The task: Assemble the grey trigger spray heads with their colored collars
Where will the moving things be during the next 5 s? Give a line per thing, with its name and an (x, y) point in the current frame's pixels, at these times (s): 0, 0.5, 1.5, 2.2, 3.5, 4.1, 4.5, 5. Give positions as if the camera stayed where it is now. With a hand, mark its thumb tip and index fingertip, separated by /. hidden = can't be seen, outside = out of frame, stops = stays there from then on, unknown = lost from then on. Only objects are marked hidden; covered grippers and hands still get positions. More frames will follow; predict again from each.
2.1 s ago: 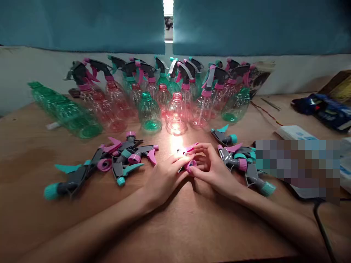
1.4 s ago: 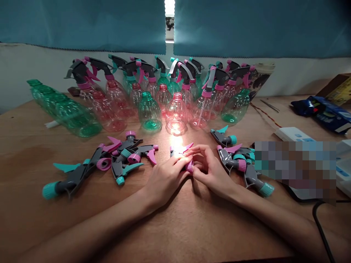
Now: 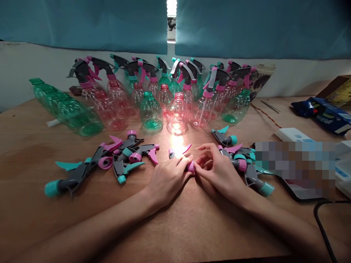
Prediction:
grey spray head with pink collar: (183, 161) (182, 157) (189, 166) (188, 165) (187, 165) (186, 164) (188, 164) (189, 161)
small white gasket disc: hidden (202, 149) (196, 168) (195, 166) (193, 167) (192, 166) (194, 166) (193, 162)
left hand: (192, 172)/(192, 161) (184, 164)/(187, 158) (191, 174)/(197, 164) (189, 171)/(195, 160) (192, 173)/(198, 160) (192, 172)/(197, 159) (192, 171)/(196, 157) (191, 168)/(195, 157)
right hand: (193, 165)/(196, 152) (204, 147)/(201, 148) (190, 171)/(210, 179) (202, 168)/(195, 150) (203, 169)/(199, 169) (200, 167)/(198, 166) (198, 165)/(196, 165) (205, 156)/(205, 152)

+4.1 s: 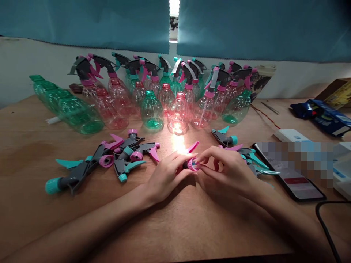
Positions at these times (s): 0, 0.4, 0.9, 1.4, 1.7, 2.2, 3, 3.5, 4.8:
grey spray head with pink collar: (188, 163) (189, 163) (190, 159) (232, 136) (227, 152) (211, 148) (205, 149) (206, 156) (201, 146)
grey spray head with pink collar: (145, 150) (145, 150) (145, 150) (145, 150) (145, 150) (145, 150) (148, 147) (169, 177) (167, 174)
left hand: (193, 171)/(198, 158) (193, 170)/(197, 157) (192, 167)/(196, 156) (243, 146)/(252, 144) (221, 159)/(223, 155) (129, 147)/(136, 147) (151, 153)/(157, 149) (178, 192)/(179, 179) (177, 183)/(177, 174)
right hand: (201, 166)/(199, 164) (199, 164)/(198, 164) (207, 155)/(207, 151) (240, 153)/(248, 144) (239, 159)/(244, 150) (177, 159)/(175, 156) (204, 151)/(207, 148) (200, 158)/(200, 153) (170, 179)/(173, 165)

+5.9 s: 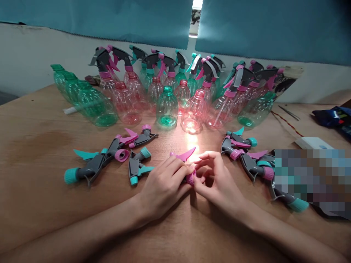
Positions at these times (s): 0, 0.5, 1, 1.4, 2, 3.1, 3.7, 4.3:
grey spray head with pink collar: (185, 171) (183, 169) (182, 168) (183, 168) (184, 169) (191, 175) (191, 179) (191, 181)
small white gasket disc: hidden hidden (203, 154) (197, 169) (194, 171) (197, 176) (198, 181) (197, 185)
left hand: (193, 179)/(193, 175) (191, 176)/(187, 176) (190, 175)/(190, 166) (193, 178)/(192, 166) (193, 178)/(192, 166) (200, 189)/(199, 171) (202, 195)/(201, 177) (200, 193)/(201, 176)
right hand: (192, 178)/(198, 164) (197, 181)/(197, 175) (209, 154)/(222, 151) (202, 167)/(208, 162) (201, 175)/(200, 169) (211, 186)/(201, 181) (211, 187)/(203, 176) (207, 192)/(197, 174)

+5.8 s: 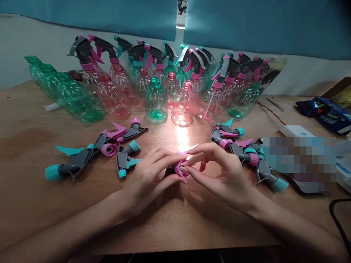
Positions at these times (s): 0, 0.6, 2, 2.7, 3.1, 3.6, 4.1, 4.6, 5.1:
grey spray head with pink collar: (176, 167) (187, 153) (238, 144) stops
grey spray head with pink collar: (106, 142) (106, 142) (106, 142) (94, 139) (118, 147) (116, 181) (41, 155) (114, 143) (99, 176)
grey spray head with pink collar: (133, 131) (133, 131) (133, 131) (133, 131) (133, 131) (133, 131) (130, 136) (137, 139) (145, 135)
grey spray head with teal collar: (123, 160) (123, 160) (123, 160) (122, 164) (119, 185) (117, 162) (109, 163) (122, 173) (121, 159)
grey spray head with teal collar: (77, 163) (77, 163) (77, 163) (77, 163) (77, 163) (77, 163) (72, 166) (115, 160) (117, 150)
small white gasket disc: (182, 169) (197, 157) hidden hidden hidden hidden hidden hidden hidden
small white gasket disc: hidden hidden hidden (95, 139) (118, 153) (115, 190) (34, 155) (110, 143) (92, 185)
left hand: (184, 177)/(188, 161) (200, 165)/(202, 151) (89, 146)/(101, 140) (93, 144)/(98, 137) (117, 161)/(116, 146) (123, 200)/(116, 182) (30, 162)/(44, 148) (111, 148)/(113, 139) (98, 194)/(97, 172)
right hand: (189, 170)/(189, 155) (231, 208)/(232, 194) (184, 191)/(176, 191) (135, 172)/(136, 168) (131, 184)/(125, 181) (126, 178)/(124, 176) (116, 166)/(119, 126) (127, 178)/(131, 158) (135, 156)/(135, 144)

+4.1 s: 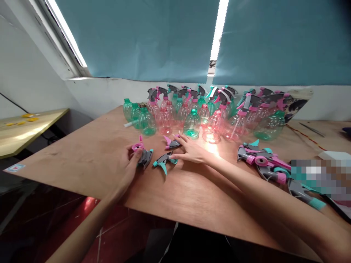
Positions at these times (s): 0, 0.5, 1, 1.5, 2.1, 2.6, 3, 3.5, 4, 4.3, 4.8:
grey spray head with pink collar: (136, 148) (169, 147) (168, 162) (191, 170) (216, 167) (216, 167) (217, 168) (217, 169) (218, 167) (217, 167) (213, 165)
grey spray head with pink collar: (174, 145) (180, 146) (185, 144) (191, 146) stops
grey spray head with teal collar: (164, 159) (172, 167) (174, 156) stops
grey spray head with teal collar: (146, 157) (170, 157) (176, 148) stops
small white gasket disc: (138, 147) (170, 145) (170, 163) (196, 172) (220, 168) hidden hidden hidden hidden hidden hidden
left hand: (138, 149)/(139, 144) (171, 148)/(170, 144) (173, 168)/(172, 157) (194, 176)/(199, 168) (218, 172)/(221, 164) (220, 174)/(223, 169) (220, 174)/(223, 171) (223, 175)/(224, 171) (224, 175)/(225, 171) (224, 174)/(225, 170) (217, 169)/(215, 168)
right hand: (171, 161)/(171, 137) (178, 170)/(177, 158) (182, 156)/(180, 149) (205, 139)/(192, 144) (229, 164)/(228, 166) (220, 172)/(225, 167) (221, 174)/(224, 163) (221, 172)/(221, 160) (223, 176)/(223, 163) (222, 174)/(222, 162) (224, 167)/(222, 155)

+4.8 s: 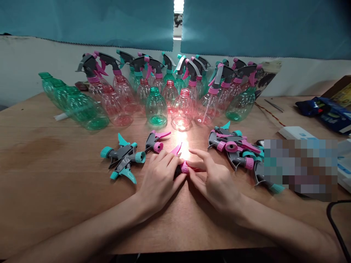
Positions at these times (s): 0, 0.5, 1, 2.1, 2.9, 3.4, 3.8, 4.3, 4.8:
grey spray head with pink collar: (179, 165) (180, 168) (182, 165) (181, 167) (181, 167) (180, 166) (182, 164) (186, 160) (202, 140)
small white gasket disc: hidden (194, 152) (190, 163) (186, 168) (187, 169) (186, 167) (188, 168) (198, 153) (207, 140)
left hand: (183, 170)/(181, 168) (185, 173)/(185, 168) (185, 172)/(186, 163) (183, 173)/(187, 164) (184, 174)/(190, 164) (184, 172)/(189, 161) (184, 172)/(190, 164) (187, 167)/(191, 159) (209, 145)/(208, 135)
right hand: (189, 169)/(187, 153) (196, 156)/(201, 146) (196, 164)/(198, 160) (193, 173)/(191, 172) (195, 174)/(191, 154) (192, 170)/(191, 155) (191, 172)/(188, 159) (196, 169)/(190, 150) (238, 216)/(226, 196)

